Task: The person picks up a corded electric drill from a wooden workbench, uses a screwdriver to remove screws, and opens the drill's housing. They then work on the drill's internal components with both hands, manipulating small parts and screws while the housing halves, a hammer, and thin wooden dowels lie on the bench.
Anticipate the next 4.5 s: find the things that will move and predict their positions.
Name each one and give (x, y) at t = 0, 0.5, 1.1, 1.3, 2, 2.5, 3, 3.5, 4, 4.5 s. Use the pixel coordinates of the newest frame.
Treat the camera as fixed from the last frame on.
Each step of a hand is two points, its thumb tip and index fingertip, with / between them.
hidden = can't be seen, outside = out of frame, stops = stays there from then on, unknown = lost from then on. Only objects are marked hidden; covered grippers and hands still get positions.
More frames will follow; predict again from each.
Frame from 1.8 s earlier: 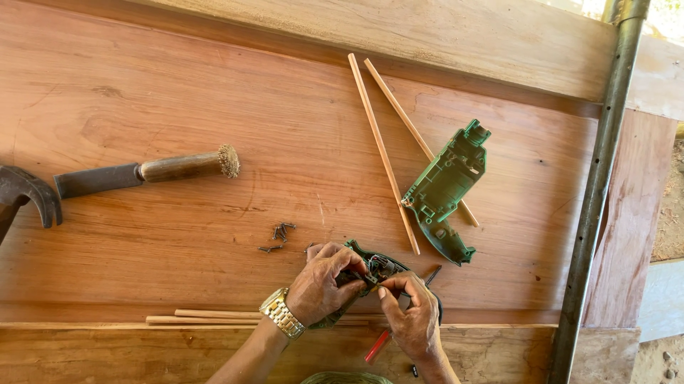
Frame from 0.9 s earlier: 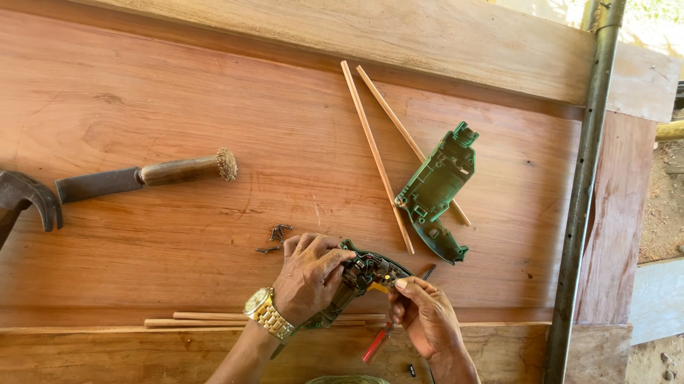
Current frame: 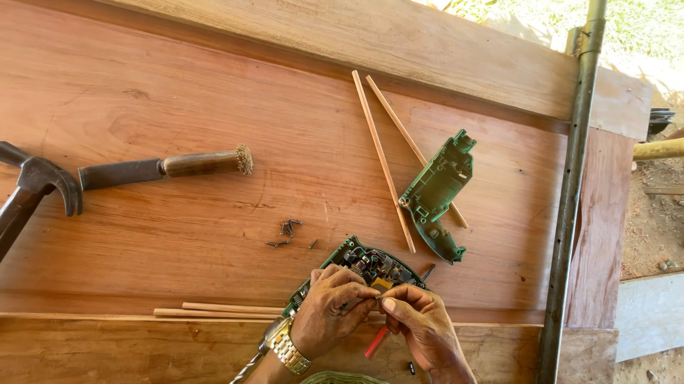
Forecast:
small dark carbon brush: (378, 300) (349, 296) (314, 292) (286, 279) (288, 273) stops
left hand: (372, 306)/(373, 296) (366, 328)/(367, 316) (311, 296)/(309, 285) (282, 275)/(280, 265) (305, 276)/(300, 264) (379, 282)/(375, 272) (374, 279)/(371, 267) (370, 276)/(365, 265) (366, 277)/(360, 265) (372, 280)/(362, 269)
right hand: (389, 301)/(385, 301) (378, 318)/(377, 318) (386, 290)/(388, 280) (377, 289)/(381, 273) (376, 283)/(382, 273) (377, 286)/(384, 273) (374, 287)/(381, 273) (370, 288)/(381, 273) (374, 286)/(380, 271) (376, 285)/(381, 273)

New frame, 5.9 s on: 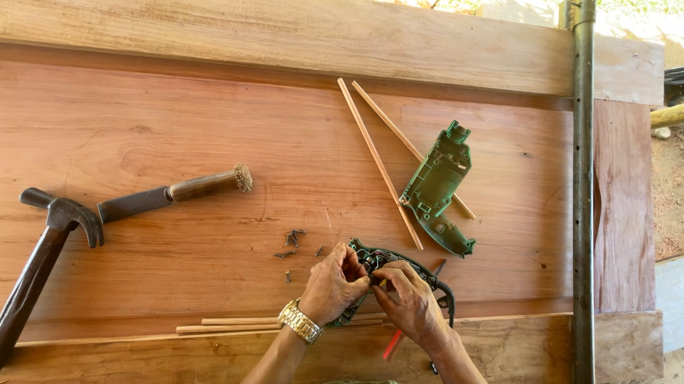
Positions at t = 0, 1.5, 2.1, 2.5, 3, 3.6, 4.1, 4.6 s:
opened green corded drill: (353, 283) (349, 283) (342, 282) (343, 281) (341, 279) (340, 277) stops
small dark carbon brush: hidden hidden hidden hidden hidden (406, 274) (391, 286) (389, 287)
left hand: (369, 279)/(353, 269) (385, 285)/(384, 269) (385, 287)/(385, 273) (385, 286)/(386, 268) (375, 284)/(382, 267) (366, 278)/(373, 264) (358, 280)/(362, 265) (363, 290)/(363, 274)
right hand: (375, 290)/(376, 273) (395, 281)/(388, 273) (394, 286)/(394, 280) (398, 282)/(395, 280) (389, 282)/(390, 284) (414, 277)/(410, 276) (401, 287)/(398, 288) (397, 288)/(393, 288)

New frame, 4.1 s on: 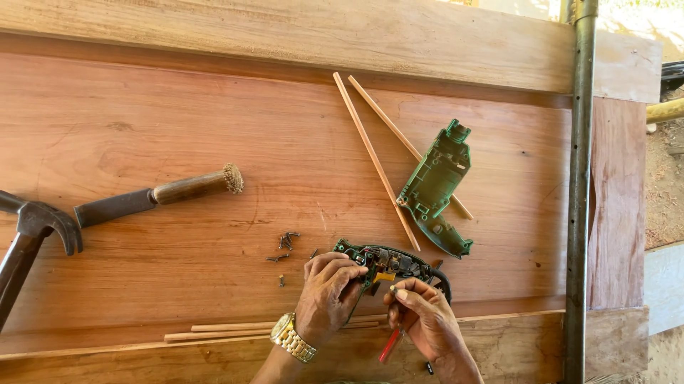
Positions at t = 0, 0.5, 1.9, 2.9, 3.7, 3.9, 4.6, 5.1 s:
small dark carbon brush: (392, 289) (390, 290) (390, 339) (388, 360) outside outside outside outside
left hand: (359, 284)/(363, 270) (364, 295)/(365, 280) (385, 341)/(395, 341) (382, 362)/(392, 371) outside outside outside outside
right hand: (402, 291)/(399, 290) (398, 291)/(394, 291) (394, 345)/(391, 337) (394, 362)/(390, 357) outside outside outside outside

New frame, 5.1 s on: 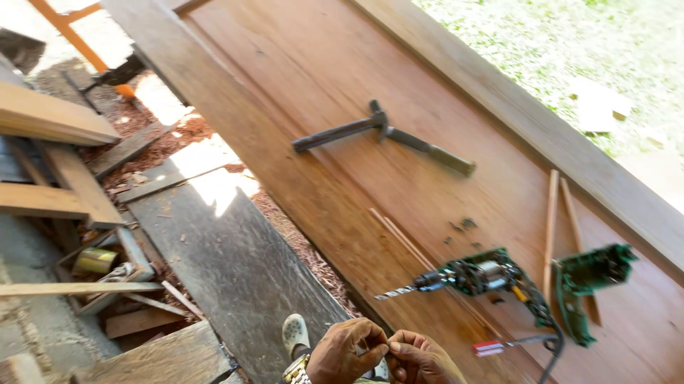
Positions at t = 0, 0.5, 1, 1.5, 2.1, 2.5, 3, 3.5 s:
small dark carbon brush: (389, 346) (259, 312) (230, 367) (254, 378) hidden hidden hidden hidden
left hand: (383, 349)/(378, 345) (235, 326)/(231, 322) outside outside outside outside outside outside
right hand: (392, 342)/(391, 347) (281, 306)/(282, 309) (249, 347)/(253, 350) (267, 347)/(274, 344) (252, 356)/(259, 350) (239, 374)/(250, 367) outside outside

